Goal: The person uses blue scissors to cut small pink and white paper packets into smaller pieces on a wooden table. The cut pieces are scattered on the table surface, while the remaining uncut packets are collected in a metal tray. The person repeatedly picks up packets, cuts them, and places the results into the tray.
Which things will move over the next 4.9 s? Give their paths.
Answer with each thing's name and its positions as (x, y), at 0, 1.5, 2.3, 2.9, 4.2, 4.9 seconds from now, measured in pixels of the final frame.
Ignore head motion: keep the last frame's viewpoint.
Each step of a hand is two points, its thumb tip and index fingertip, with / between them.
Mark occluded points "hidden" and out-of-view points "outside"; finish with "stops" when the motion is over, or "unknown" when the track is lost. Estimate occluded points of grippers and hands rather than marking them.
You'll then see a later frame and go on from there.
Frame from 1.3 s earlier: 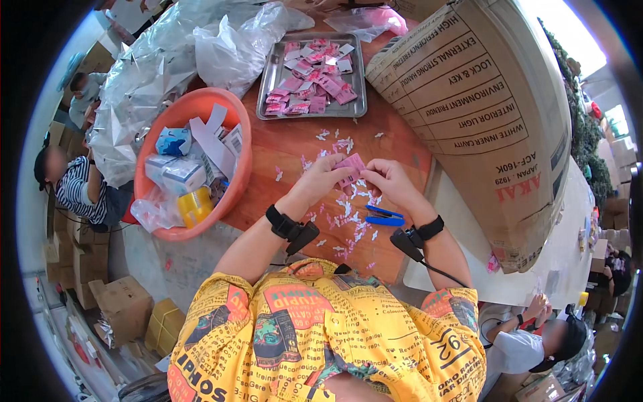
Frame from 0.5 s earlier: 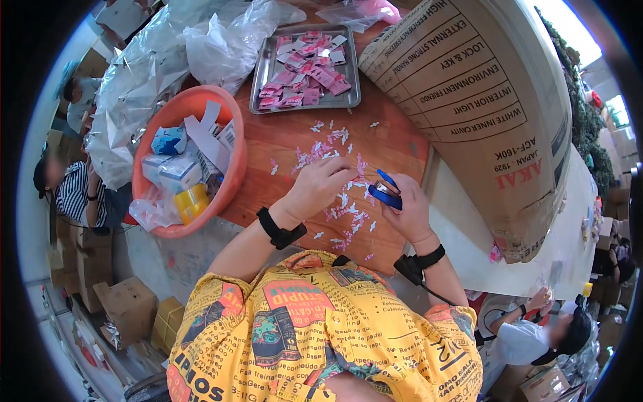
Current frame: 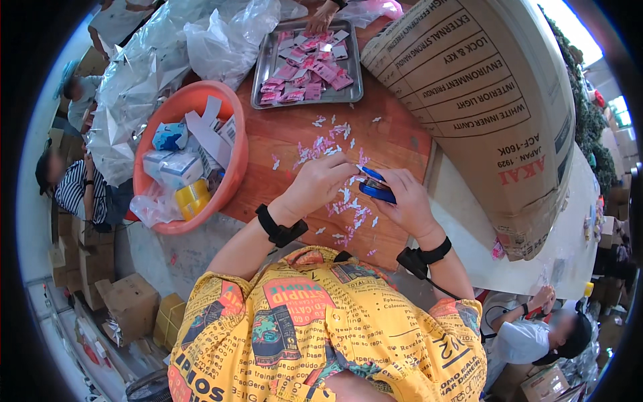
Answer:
blue stapler: (377, 187) (383, 208) (379, 213) (379, 213) (374, 210) (379, 210)
pink packet with header card: (359, 168) (356, 174) (348, 181) (344, 182) (353, 191) (377, 198)
left hand: (346, 178)/(354, 171) (358, 176)/(357, 179) (362, 185)/(360, 185) (358, 186)/(357, 187) (358, 187)/(356, 193) (361, 183)/(365, 187)
right hand: (377, 199)/(381, 170) (394, 186)/(373, 196) (384, 190)/(370, 203) (378, 194)/(366, 200) (366, 204)/(365, 206) (370, 192)/(365, 190)

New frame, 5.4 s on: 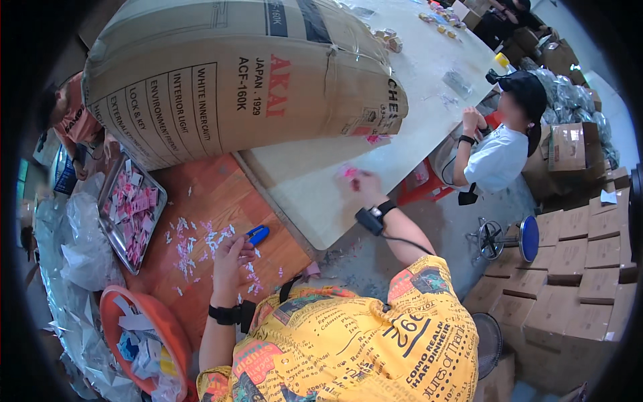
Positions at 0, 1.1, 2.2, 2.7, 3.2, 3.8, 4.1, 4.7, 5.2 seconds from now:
blue stapler: (256, 236) (256, 236) (256, 236) (256, 236) (256, 236) (245, 238) (248, 231) (230, 252) (232, 249)
pink packet with header card: (351, 175) (410, 134) stops
pink packet with header card: hidden hidden (98, 195) (123, 172) (123, 284) (155, 289) (159, 295) (163, 290) (168, 285)
left hand: (240, 238)/(246, 239) (245, 245)/(249, 248) (149, 288)/(153, 284) (170, 298)/(175, 293) (148, 261)/(142, 252) (178, 263)/(180, 263) (183, 268)/(186, 271) (196, 266)/(196, 263) (201, 263)/(199, 262)
right hand: (352, 174)/(351, 177) (350, 163)/(350, 159) (147, 238)/(141, 231) (135, 173)/(133, 164) (155, 252)/(151, 252) (243, 243)/(229, 231) (253, 247)/(239, 230) (223, 259)/(211, 250) (226, 258)/(216, 247)

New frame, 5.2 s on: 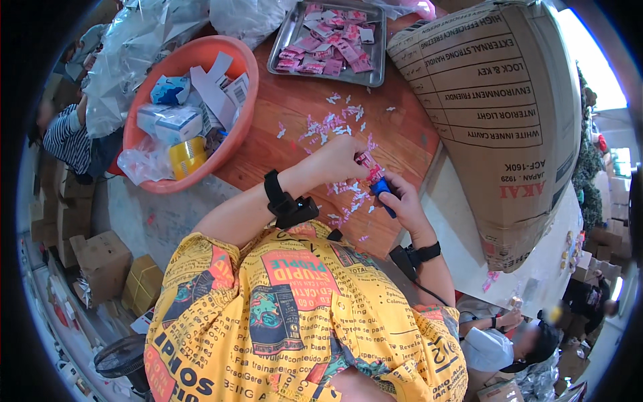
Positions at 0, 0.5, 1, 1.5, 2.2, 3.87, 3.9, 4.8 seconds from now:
blue stapler: (383, 194) (381, 193) (380, 190) (370, 187) hidden (379, 188) stops
pink packet with header card: (369, 166) (367, 163) (365, 170) (353, 172) (391, 186) hidden hidden hidden
left hand: (368, 173)/(362, 167) (367, 173)/(361, 168) (372, 192)/(366, 176) (355, 165)/(351, 168) (372, 172)/(375, 174) (337, 141)/(341, 146) (331, 136)/(336, 140) (163, 105)/(168, 104)
right hand: (378, 195)/(376, 175) (376, 194)/(373, 175) (369, 199)/(369, 185) (364, 195)/(366, 181) (374, 182)/(371, 185) (415, 145)/(410, 137) (412, 137)/(407, 128) (385, 24)/(388, 27)

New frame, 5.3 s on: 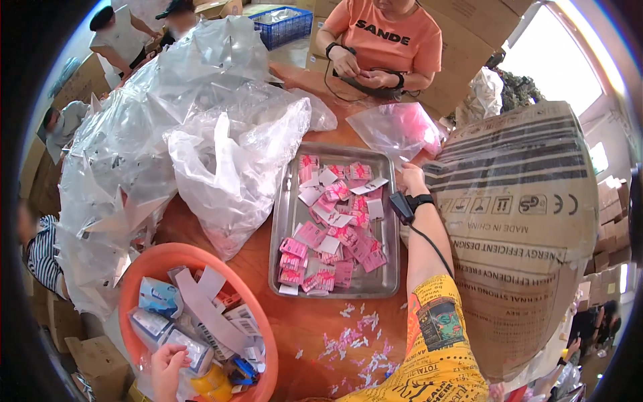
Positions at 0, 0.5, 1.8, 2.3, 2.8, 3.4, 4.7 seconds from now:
left hand: (179, 353)/(182, 350) (189, 347)/(191, 344) outside outside outside outside outside
right hand: (402, 167)/(401, 164) (412, 146)/(414, 140) (328, 399)/(332, 388) outside outside outside/(378, 401) outside

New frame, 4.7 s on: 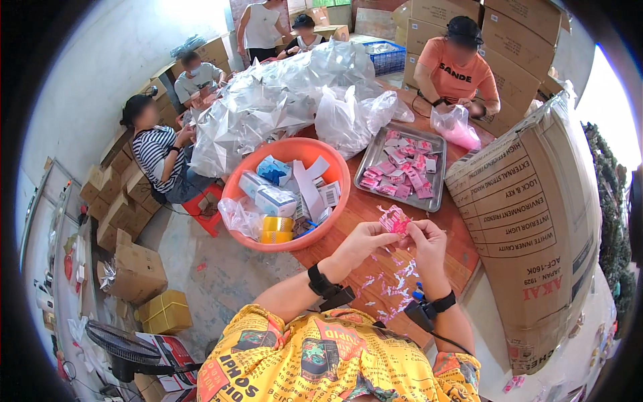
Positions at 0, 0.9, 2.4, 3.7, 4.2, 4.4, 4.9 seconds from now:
blue stapler: (418, 293) (418, 293) (400, 273) (409, 284) (411, 285) (412, 285) (411, 294)
pink packet with header card: (395, 223) (395, 242) (391, 236) (409, 251) (412, 252) (413, 252) (408, 260)
left hand: (396, 234)/(399, 236) (390, 253)/(389, 257) (387, 249)/(387, 251) (402, 263)/(395, 264) (404, 265)/(399, 266) (408, 269)/(406, 257) (412, 279)/(414, 263)
right hand: (412, 224)/(408, 227) (432, 297)/(443, 278) (402, 266)/(397, 254) (407, 274)/(407, 262) (408, 274)/(410, 261) (408, 274)/(410, 261) (402, 283)/(408, 273)

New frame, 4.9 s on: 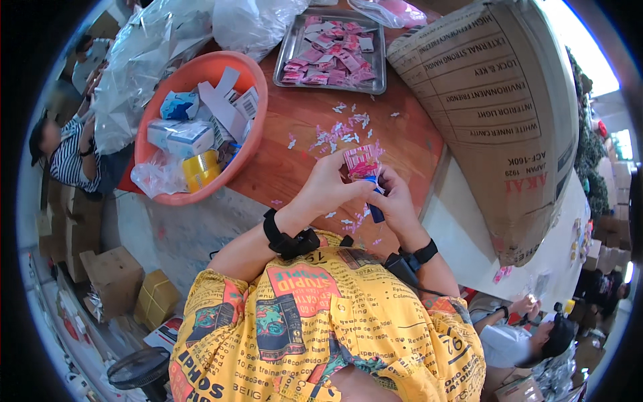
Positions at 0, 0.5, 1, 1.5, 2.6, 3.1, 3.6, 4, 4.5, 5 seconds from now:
blue stapler: (375, 199) (373, 207) (380, 188) (390, 203) stops
pink packet with header card: (362, 163) (361, 173) (364, 182) (430, 221) hidden hidden hidden hidden hidden hidden
small clear bag of pink pieces: hidden hidden hidden hidden hidden (363, 79) (321, 105) (300, 128) (310, 120) (345, 133)
pink paper header card: hidden hidden hidden hidden hidden hidden hidden (315, 79) (321, 91) (365, 121)
left hand: (373, 187)/(371, 164) (365, 179)/(366, 177) (359, 171)/(366, 174) (401, 199)/(402, 199) (333, 159)/(339, 162) (314, 158)/(319, 160) (320, 115)/(326, 118) (303, 131)/(304, 136) (307, 111)/(312, 117) (343, 124)/(345, 126)
right hand: (361, 192)/(366, 177) (361, 204)/(367, 191) (376, 192)/(386, 179) (430, 225)/(427, 228) (388, 133)/(388, 132) (353, 85)/(365, 87) (331, 106)/(333, 106) (316, 80)/(313, 75) (335, 94)/(335, 91) (378, 128)/(376, 122)

